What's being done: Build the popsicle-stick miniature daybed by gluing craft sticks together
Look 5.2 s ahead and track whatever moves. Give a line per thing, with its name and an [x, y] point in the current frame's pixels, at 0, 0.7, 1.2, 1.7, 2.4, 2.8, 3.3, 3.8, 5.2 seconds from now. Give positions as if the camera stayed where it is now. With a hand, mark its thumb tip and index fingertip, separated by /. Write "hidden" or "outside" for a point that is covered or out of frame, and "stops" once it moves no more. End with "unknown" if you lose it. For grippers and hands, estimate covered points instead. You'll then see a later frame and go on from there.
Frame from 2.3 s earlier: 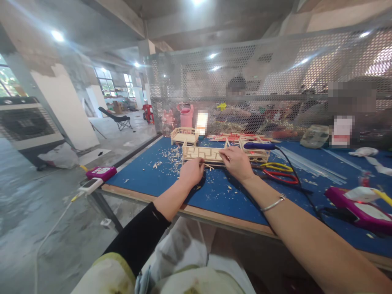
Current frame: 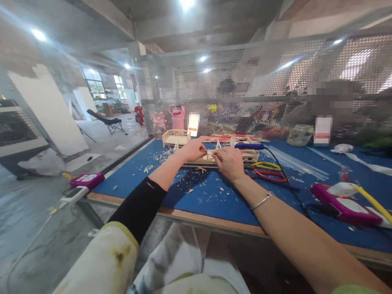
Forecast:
short wooden stick piece: [209, 153] [207, 151] [210, 151] [208, 152] [209, 152] [208, 153] [210, 154] [212, 151] [209, 177]
left hand: [204, 152]/[209, 140] [204, 155]/[210, 141] [205, 153]/[209, 139] [205, 153]/[210, 137] [205, 155]/[211, 138] [206, 154]/[211, 138] [183, 144]/[183, 135] [196, 150]/[197, 145] [209, 180]/[208, 185]

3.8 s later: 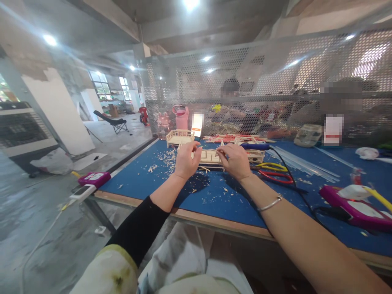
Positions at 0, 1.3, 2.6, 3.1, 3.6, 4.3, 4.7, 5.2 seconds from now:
dark blue-handled cutting pliers: hidden [258, 178] [326, 149] [262, 170] [242, 183] [238, 186] stops
short wooden stick piece: [216, 151] [214, 177] [246, 185] [256, 195] [217, 176] [219, 177] stops
left hand: [200, 149]/[201, 145] [213, 179]/[212, 184] [244, 186]/[249, 195] [259, 199]/[261, 215] [220, 177]/[223, 183] [221, 181]/[225, 186] [220, 182]/[224, 190] [222, 183]/[223, 193]

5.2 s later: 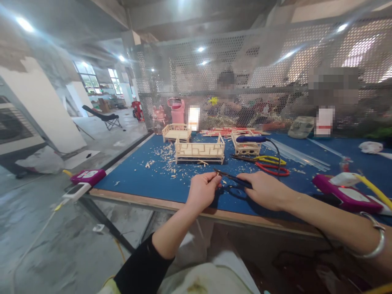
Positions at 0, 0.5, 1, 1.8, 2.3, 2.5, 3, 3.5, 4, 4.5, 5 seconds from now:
dark blue-handled cutting pliers: [236, 180] [245, 166] hidden hidden hidden hidden hidden hidden [239, 172] stops
short wooden stick piece: [217, 173] [220, 173] [212, 152] [209, 143] [211, 144] [211, 144] [210, 144] [209, 143] [239, 131] [232, 133] [210, 143]
left hand: [220, 176]/[222, 186] [222, 175]/[225, 182] [205, 160]/[208, 140] [203, 148]/[210, 127] [206, 148]/[212, 128] [207, 147]/[214, 128] [207, 147]/[213, 128] [204, 148]/[208, 128] stops
right hand: [244, 187]/[235, 186] [256, 189]/[247, 189] [221, 157]/[215, 153] [212, 147]/[213, 150] [219, 146]/[215, 141] [216, 144]/[214, 141] [212, 144]/[211, 146] [213, 144]/[212, 146] [235, 133]/[232, 132] [232, 135]/[230, 135] [212, 147]/[212, 148]

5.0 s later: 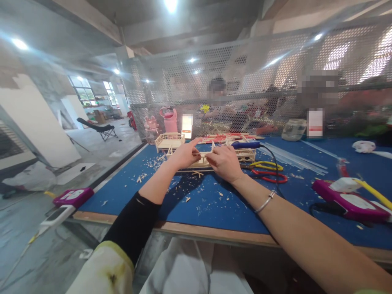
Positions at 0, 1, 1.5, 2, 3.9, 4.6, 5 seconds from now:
long craft-stick daybed with lattice back: [194, 162] [198, 153] [190, 159] [171, 158] [189, 157] [189, 164] [185, 160]
short wooden stick piece: [204, 154] [228, 140] [230, 142] hidden [215, 144] [223, 150] [231, 109]
left hand: [199, 158]/[202, 139] [192, 144]/[193, 149] [189, 141]/[189, 149] [176, 132]/[166, 141] [169, 170]/[163, 165] [164, 174]/[161, 164] [222, 187]/[259, 195]
right hand: [207, 158]/[206, 159] [229, 142]/[227, 143] [232, 143]/[231, 144] unknown

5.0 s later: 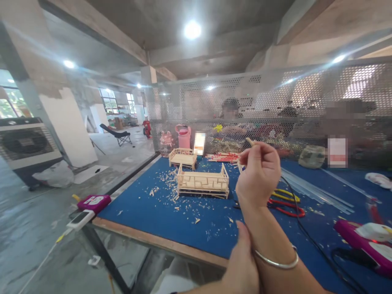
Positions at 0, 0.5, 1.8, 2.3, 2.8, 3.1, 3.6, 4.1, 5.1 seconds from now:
short wooden stick piece: [250, 142] [240, 152] [231, 178] [222, 182] [219, 181] stops
right hand: [258, 145]/[252, 146] [246, 152]/[243, 153] [232, 176]/[235, 174] [222, 182]/[225, 181] [221, 181]/[218, 181] [220, 180]/[217, 181] [227, 181]/[223, 178] [230, 183]/[224, 180] [223, 180]/[217, 180]

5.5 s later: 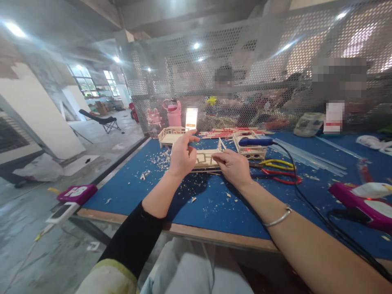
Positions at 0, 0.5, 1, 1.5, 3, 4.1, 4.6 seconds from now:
short wooden stick piece: [212, 157] [221, 161] [223, 173] [220, 169] [222, 163] [233, 175] [234, 175]
left hand: [190, 148]/[196, 130] [220, 165]/[221, 166] [221, 176]/[221, 185] [216, 173]/[216, 181] [224, 162]/[220, 172] [235, 179]/[232, 189] [234, 180]/[231, 188]
right hand: [215, 157]/[210, 158] [225, 162]/[222, 166] [241, 183]/[240, 167] [261, 191]/[269, 193] [244, 191]/[236, 193] [251, 202]/[234, 176] [252, 199]/[236, 179]

